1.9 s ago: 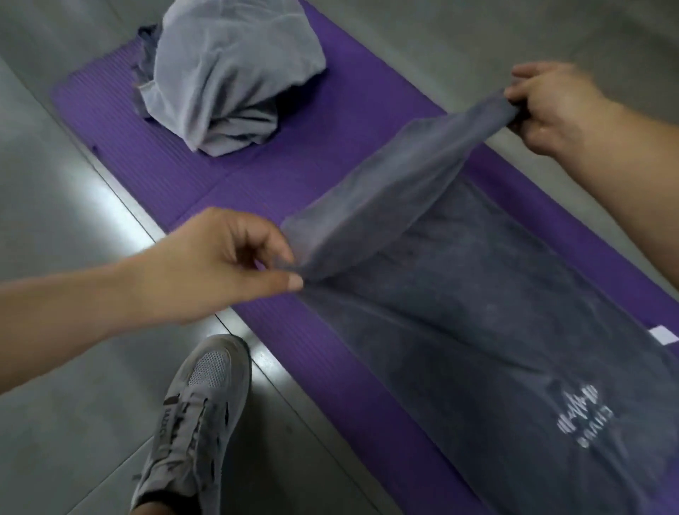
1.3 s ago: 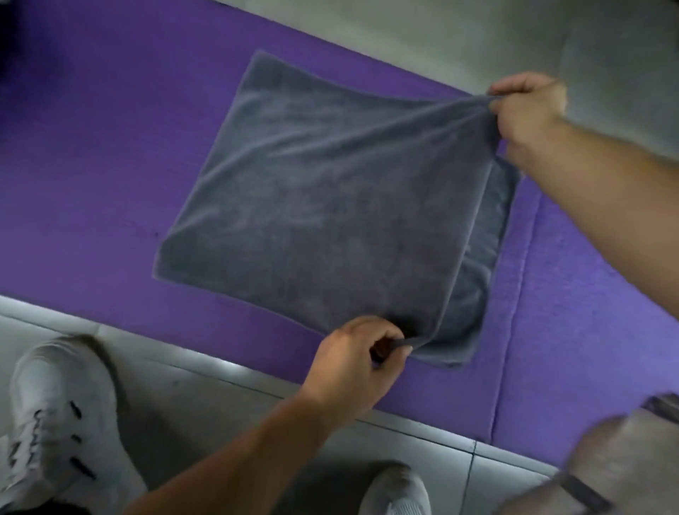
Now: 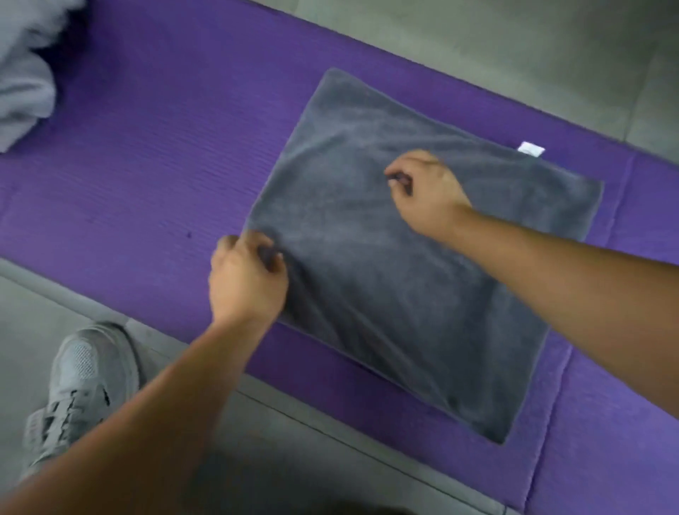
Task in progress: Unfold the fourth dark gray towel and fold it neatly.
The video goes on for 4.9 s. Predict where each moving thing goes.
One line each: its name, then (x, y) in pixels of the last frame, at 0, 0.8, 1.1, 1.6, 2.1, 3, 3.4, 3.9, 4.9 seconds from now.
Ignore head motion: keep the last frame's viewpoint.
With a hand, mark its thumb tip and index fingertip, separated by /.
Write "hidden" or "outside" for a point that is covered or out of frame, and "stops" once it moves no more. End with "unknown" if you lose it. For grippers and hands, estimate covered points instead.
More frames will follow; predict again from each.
dark gray towel with white logo: (419, 255) (355, 232) (304, 208) (318, 220) (377, 227) (394, 239) (378, 247) (375, 235) (322, 188)
left hand: (276, 257)/(271, 249) (203, 278)/(195, 289) (140, 248)/(141, 260) (218, 283)/(210, 287) (389, 364)/(376, 368) (356, 304)/(316, 247) (296, 292)/(277, 257) (284, 292)/(268, 310) (290, 301)/(280, 299)
right hand: (397, 183)/(392, 180) (310, 58)/(313, 60) (246, 20)/(252, 25) (341, 41)/(340, 42) (487, 101)/(483, 90) (423, 209)/(438, 164) (368, 143)/(358, 119) (371, 116)/(378, 105) (394, 123)/(394, 109)

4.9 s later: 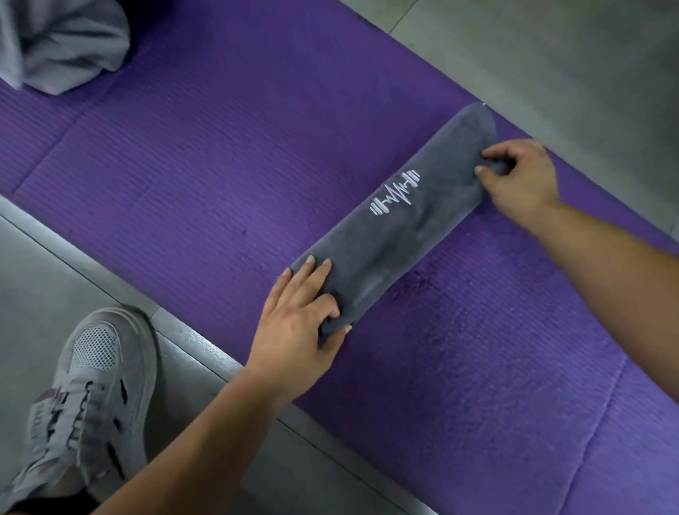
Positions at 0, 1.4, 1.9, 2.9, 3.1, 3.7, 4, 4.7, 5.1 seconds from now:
dark gray towel with white logo: (398, 218) (407, 215) (413, 223) (516, 320) (452, 271) (462, 253) (465, 249) (466, 244) (457, 247)
left hand: (348, 328)/(337, 324) (371, 255)/(349, 228) (434, 189)/(418, 189) (566, 241)/(504, 239) (482, 203)/(449, 197) (469, 200)/(457, 196) (469, 211)/(450, 164) (467, 225)/(467, 176) (459, 243)/(462, 193)
right hand: (477, 170)/(479, 156) (447, 160)/(462, 130) (454, 220)/(467, 209) (601, 264)/(569, 240) (510, 233)/(523, 210) (504, 222)/(535, 196) (491, 238)/(528, 194) (483, 238)/(508, 198) (478, 230)/(503, 197)

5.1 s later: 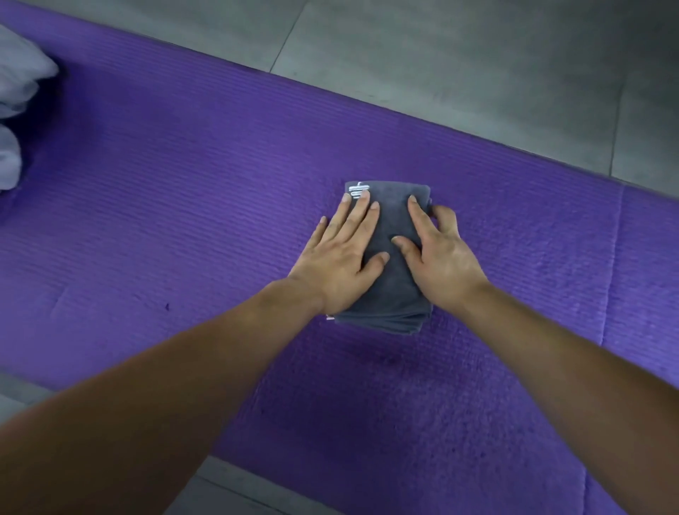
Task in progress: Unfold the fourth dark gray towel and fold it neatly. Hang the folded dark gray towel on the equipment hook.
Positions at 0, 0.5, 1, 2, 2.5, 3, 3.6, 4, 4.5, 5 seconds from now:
left hand: (381, 254)/(372, 202) (381, 188)/(347, 180) (384, 217)/(378, 176) unknown
right hand: (396, 235)/(415, 194) (416, 209)/(448, 183) (430, 198)/(446, 174) unknown

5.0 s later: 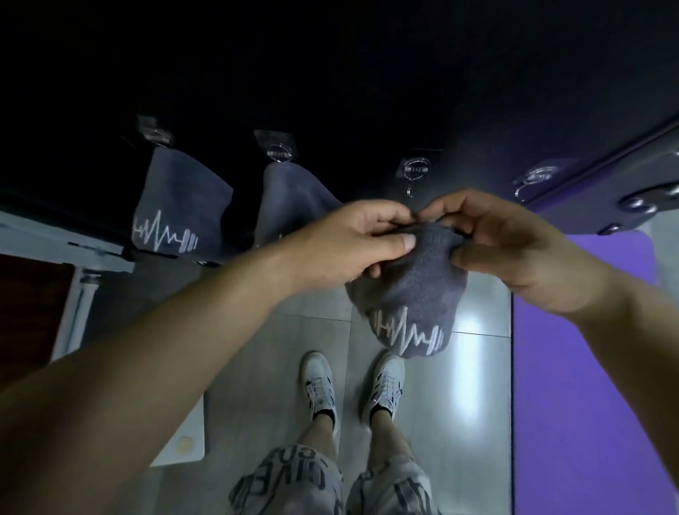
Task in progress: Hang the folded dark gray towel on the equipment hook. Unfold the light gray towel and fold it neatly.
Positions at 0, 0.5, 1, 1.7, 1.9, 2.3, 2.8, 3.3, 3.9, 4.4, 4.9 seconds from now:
dark gray towel with white logo: (412, 287) (413, 228) (408, 229) (412, 223) (412, 226) (408, 229) (399, 234) (399, 234) hidden hidden hidden
left hand: (404, 242)/(415, 237) (395, 191)/(392, 184) (388, 187)/(387, 190) (433, 235)/(398, 194) (422, 235)/(389, 195) (410, 215)/(394, 200) (386, 322)/(372, 305) (529, 390)/(518, 354) outside outside outside
right hand: (455, 261)/(425, 221) (447, 196)/(444, 190) (436, 217)/(419, 194) (424, 234)/(421, 191) (429, 235)/(430, 200) (426, 236)/(419, 207) (448, 336)/(450, 302) (475, 470)/(496, 447) outside outside outside

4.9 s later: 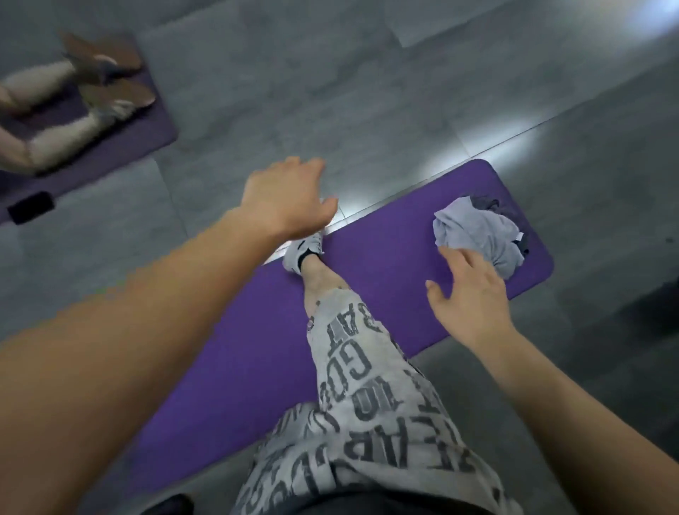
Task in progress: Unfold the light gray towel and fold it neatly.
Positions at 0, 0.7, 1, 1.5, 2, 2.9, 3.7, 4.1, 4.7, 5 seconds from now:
light gray towel: (480, 234) (480, 234) (480, 234) (480, 234) (478, 241) (476, 216) (343, 284) (332, 300) (330, 300) (335, 292)
left hand: (335, 194)/(320, 167) outside outside (513, 116)/(520, 122) (491, 214)/(506, 220) (516, 206)/(516, 197) (367, 285)/(366, 273) (348, 289)/(349, 287) (354, 307)/(355, 303) (346, 315)/(341, 315)
right hand: (431, 283)/(444, 251) (441, 57)/(465, 59) (456, 51)/(482, 63) (461, 152)/(477, 169) (473, 215)/(485, 243) (487, 212)/(487, 213) (342, 290)/(341, 295) (328, 295)/(324, 299) (338, 326)/(333, 323) (345, 314)/(348, 312)

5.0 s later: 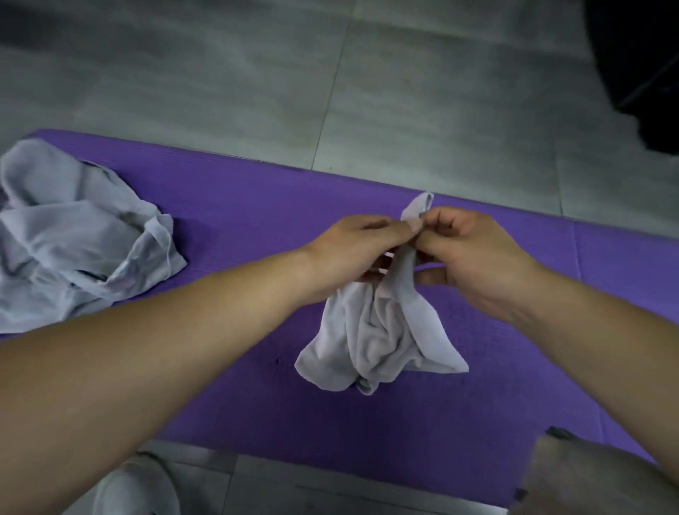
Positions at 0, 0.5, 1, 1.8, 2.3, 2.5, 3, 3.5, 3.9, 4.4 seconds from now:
light gray towel: (377, 319) (361, 304) (376, 297) (341, 295) (291, 297) (283, 295) (287, 302) (277, 296) (299, 299) (274, 302)
left hand: (415, 225)/(416, 243) (364, 226)/(366, 249) (350, 265)/(349, 268) (269, 342)/(278, 346) (202, 356)/(211, 365) (196, 377)/(206, 371) (187, 377)/(190, 350) (169, 359)/(151, 322) (254, 268)/(262, 253) (320, 231)/(321, 227)
right hand: (409, 236)/(400, 238) (387, 207)/(376, 215) (394, 174)/(394, 190) (418, 180)/(429, 207) (266, 188)/(272, 194) (243, 191)/(250, 192) (264, 219)/(274, 224) (249, 213)/(270, 204) (322, 234)/(336, 239) (336, 234)/(337, 227)

